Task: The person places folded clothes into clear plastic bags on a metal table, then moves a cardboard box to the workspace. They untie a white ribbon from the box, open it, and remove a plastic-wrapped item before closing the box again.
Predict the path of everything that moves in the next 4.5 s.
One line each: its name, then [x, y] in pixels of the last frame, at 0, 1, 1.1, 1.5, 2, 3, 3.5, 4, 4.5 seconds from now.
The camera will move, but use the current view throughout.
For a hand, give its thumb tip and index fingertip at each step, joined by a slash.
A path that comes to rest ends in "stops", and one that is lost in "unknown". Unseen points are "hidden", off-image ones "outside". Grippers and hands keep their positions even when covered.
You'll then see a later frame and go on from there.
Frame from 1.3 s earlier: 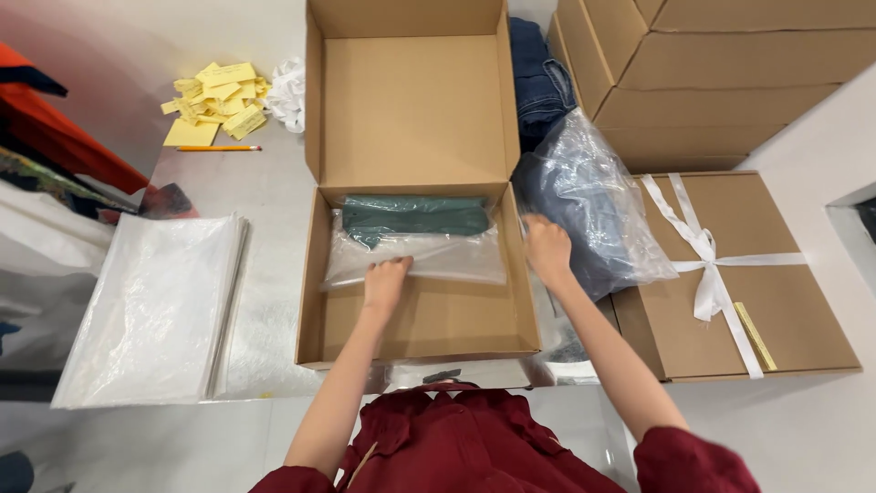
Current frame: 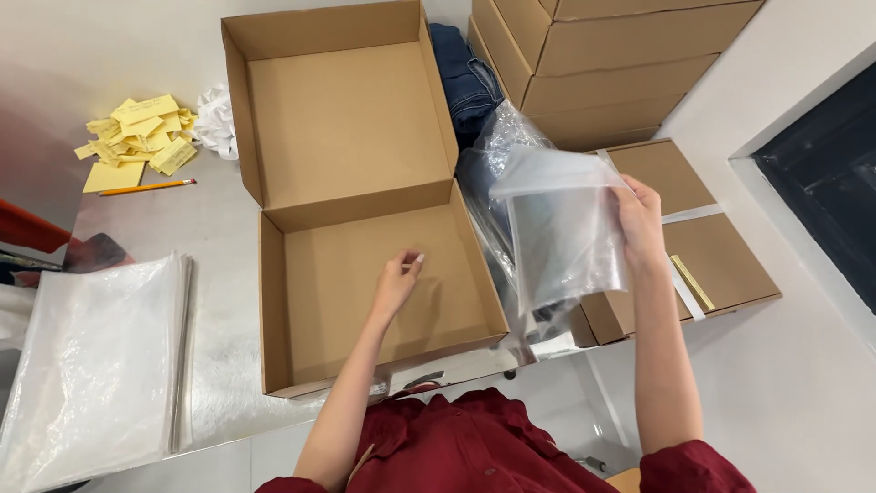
green garment in clear plastic bag: [564, 236] [544, 256] [547, 255] [560, 262] stops
brown cardboard box with hinged lid: [367, 246] [367, 246] [367, 246] [367, 246] [367, 246] [367, 216] [350, 279] [365, 286] [370, 291]
left hand: [421, 259]/[422, 255] [509, 271]/[505, 249] [509, 279]/[506, 258] [441, 245]/[441, 234] [253, 201]/[238, 202] [250, 199]/[241, 187] [200, 291]/[154, 269] [270, 401]/[275, 378] [281, 418]/[283, 380]
right hand: [608, 185]/[596, 180] [594, 249]/[609, 236] [588, 252]/[609, 227] [553, 208]/[559, 203] [480, 194]/[483, 192] [424, 160]/[445, 147] [500, 238]/[509, 190] [498, 333]/[485, 317] [503, 343]/[486, 321]

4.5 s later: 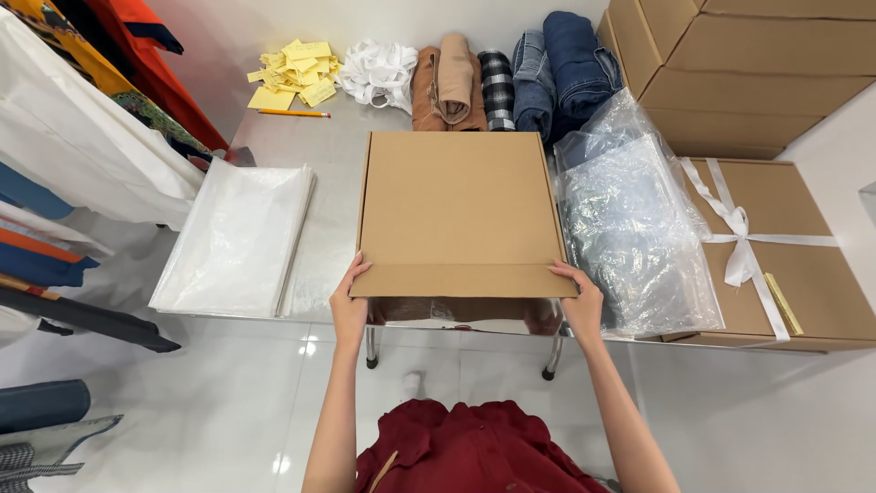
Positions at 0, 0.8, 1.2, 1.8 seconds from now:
left hand: [364, 296]/[373, 266] [359, 315]/[373, 262] stops
right hand: [563, 294]/[552, 270] [564, 308]/[548, 268] stops

